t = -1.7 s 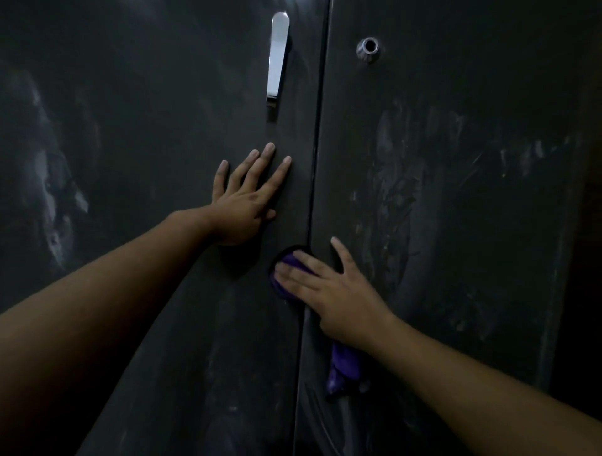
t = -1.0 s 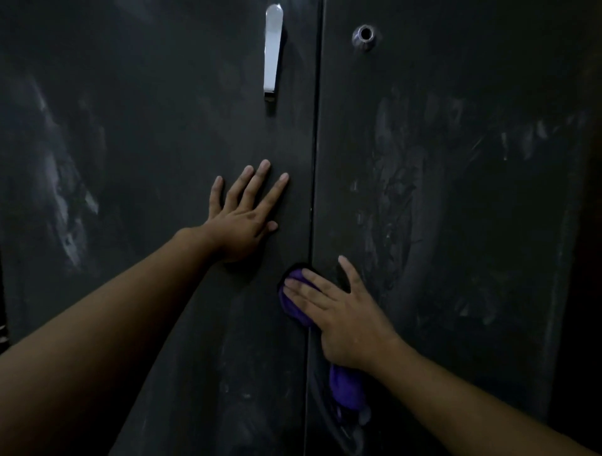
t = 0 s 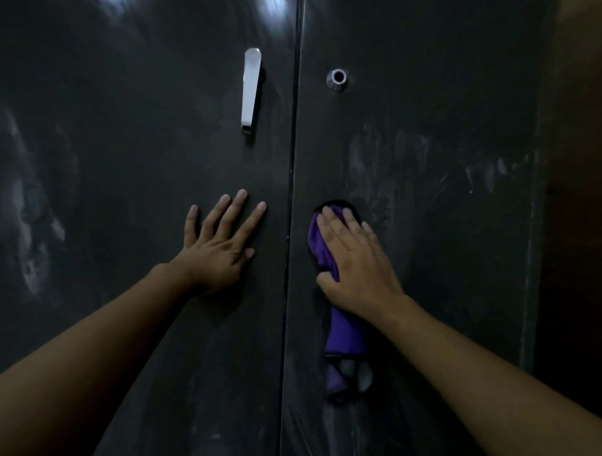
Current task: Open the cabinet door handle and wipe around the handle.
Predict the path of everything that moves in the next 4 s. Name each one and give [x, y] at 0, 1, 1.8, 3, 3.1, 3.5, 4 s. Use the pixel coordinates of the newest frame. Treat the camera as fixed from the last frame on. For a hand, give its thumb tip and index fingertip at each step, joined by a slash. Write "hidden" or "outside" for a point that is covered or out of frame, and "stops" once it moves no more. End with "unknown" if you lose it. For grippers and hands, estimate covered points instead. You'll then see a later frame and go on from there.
purple cleaning cloth: [339, 303] [383, 292] [374, 160] [384, 197] [388, 195] [415, 111] [409, 194]
left hand: [254, 250]/[261, 204] [382, 252]/[373, 191] [363, 170]/[370, 141] [359, 212]/[367, 194] [360, 200]/[367, 185] [397, 116]/[405, 81] [384, 202]/[398, 186]
right hand: [321, 275]/[320, 215] [381, 211]/[375, 210] [422, 228]/[456, 188] [424, 238]/[462, 191] stops

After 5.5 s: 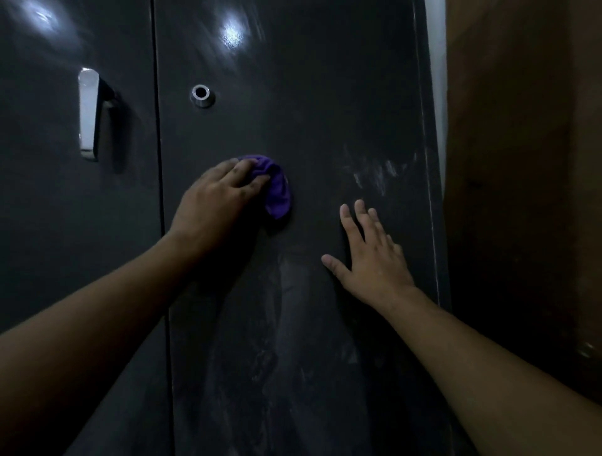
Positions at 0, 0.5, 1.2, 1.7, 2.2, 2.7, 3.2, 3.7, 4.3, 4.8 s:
purple cleaning cloth: [269, 186] [267, 276] [292, 247] [322, 242] [385, 182] [355, 202] [347, 199] [380, 199] [426, 218] [424, 209]
left hand: [237, 205]/[257, 179] [246, 286]/[268, 268] [268, 253]/[296, 222] [322, 231]/[332, 192] [257, 220]/[273, 179] [265, 225]/[270, 185] [265, 221]/[269, 178] [259, 223]/[269, 178] [260, 226]/[266, 179] [267, 223]/[272, 183]
right hand: [323, 254]/[348, 202] [322, 255]/[348, 202] [335, 247]/[347, 202] [311, 257]/[332, 208] [359, 189]/[390, 152] [345, 220]/[352, 171] [333, 204]/[336, 165] [367, 200]/[379, 164] [418, 222]/[424, 192] [417, 216]/[423, 173]

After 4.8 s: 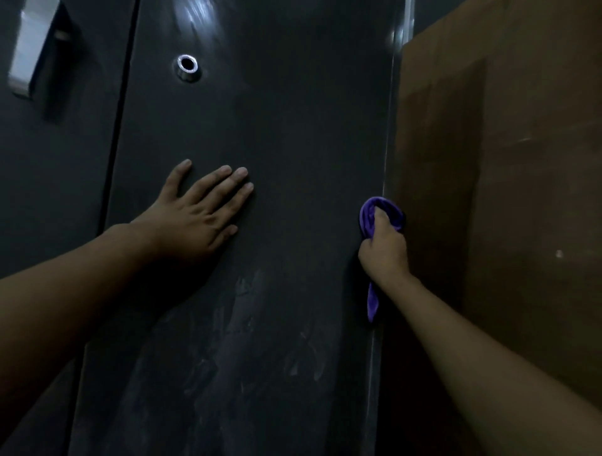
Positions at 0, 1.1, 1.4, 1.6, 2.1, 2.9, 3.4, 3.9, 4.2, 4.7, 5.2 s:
purple cleaning cloth: [377, 235] [278, 263] [283, 316] [269, 278] [288, 261] [181, 298] [160, 241] [187, 328] [171, 212] [162, 369] [198, 318]
left hand: [236, 221]/[246, 180] [239, 223]/[248, 180] [234, 240]/[246, 194] [233, 241]/[246, 196] [179, 270]/[195, 224] [106, 258]/[126, 206] [99, 261]/[115, 204] [84, 272]/[120, 202] [85, 272]/[115, 201] [85, 273]/[116, 204] [87, 272]/[121, 206]
right hand: [371, 241]/[381, 203] [268, 280]/[264, 247] [286, 307]/[269, 282] [267, 307]/[255, 276] [289, 280]/[277, 249] [187, 341]/[164, 305] [166, 282]/[143, 247] [199, 332]/[168, 317] [177, 244]/[155, 212] [173, 379]/[139, 379] [218, 337]/[182, 299]

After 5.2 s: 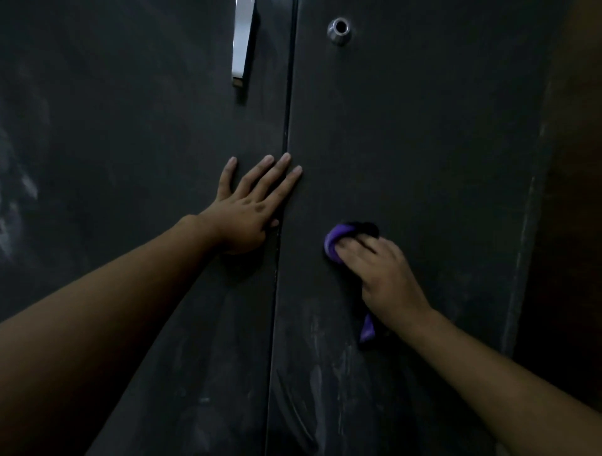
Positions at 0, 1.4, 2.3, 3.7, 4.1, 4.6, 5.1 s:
purple cleaning cloth: [351, 259] [446, 248] [425, 274] [487, 275] [437, 366] [392, 331] [267, 353]
left hand: [274, 219]/[296, 166] [333, 223]/[357, 178] [361, 228]/[372, 189] [373, 249]/[393, 211] [372, 247]/[391, 209] [393, 299]/[389, 248] [279, 265]/[278, 252]
right hand: [368, 274]/[337, 242] [457, 259]/[440, 218] [431, 283]/[412, 244] [479, 308]/[470, 258] [441, 381]/[421, 327] [394, 315]/[400, 261] [364, 267]/[338, 229]

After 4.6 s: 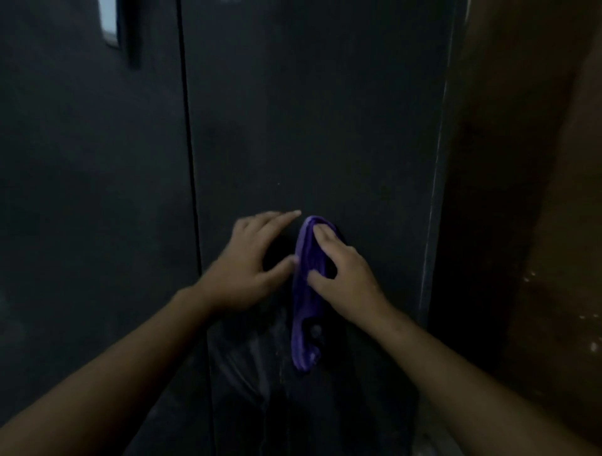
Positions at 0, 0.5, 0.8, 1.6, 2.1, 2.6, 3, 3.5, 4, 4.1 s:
purple cleaning cloth: [309, 287] [184, 319] [197, 236] [133, 220] [135, 338] [195, 270] [170, 359] [233, 302] [238, 343] [231, 362]
left hand: [297, 257]/[299, 211] [188, 236]/[192, 224] [205, 176]/[204, 160] [120, 157]/[121, 136] [160, 287]/[176, 274] [195, 217]/[199, 196] [201, 309]/[215, 295] [227, 264]/[230, 244] [237, 341]/[251, 309] [220, 352]/[248, 324]
right hand: [311, 272]/[317, 222] [276, 230]/[248, 196] [235, 184]/[217, 142] [223, 199]/[223, 146] [217, 212]/[225, 154] [222, 208]/[223, 156] [219, 219]/[224, 158] stops

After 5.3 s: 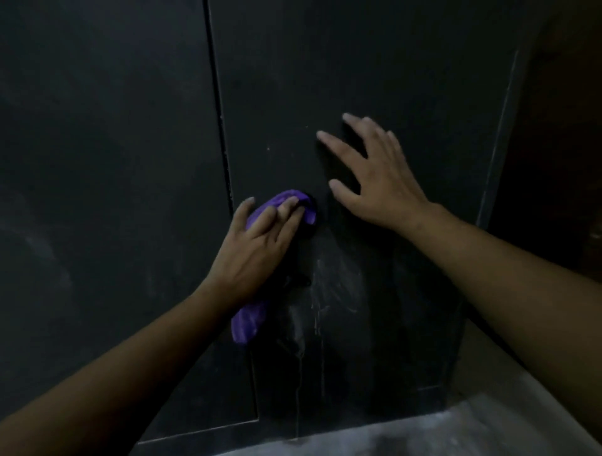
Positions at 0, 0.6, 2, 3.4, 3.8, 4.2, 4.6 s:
purple cleaning cloth: [269, 254] [295, 313] [344, 267] [415, 295] [448, 267] [445, 274] [471, 244]
left hand: [280, 234]/[292, 199] [300, 303]/[319, 287] [355, 236]/[361, 206] [344, 224]/[356, 185] stops
right hand: [332, 183]/[324, 127] [357, 192]/[378, 129] [359, 249]/[371, 210] [416, 278]/[413, 246] [463, 227]/[471, 198] [431, 245]/[459, 221] [469, 200]/[494, 173]

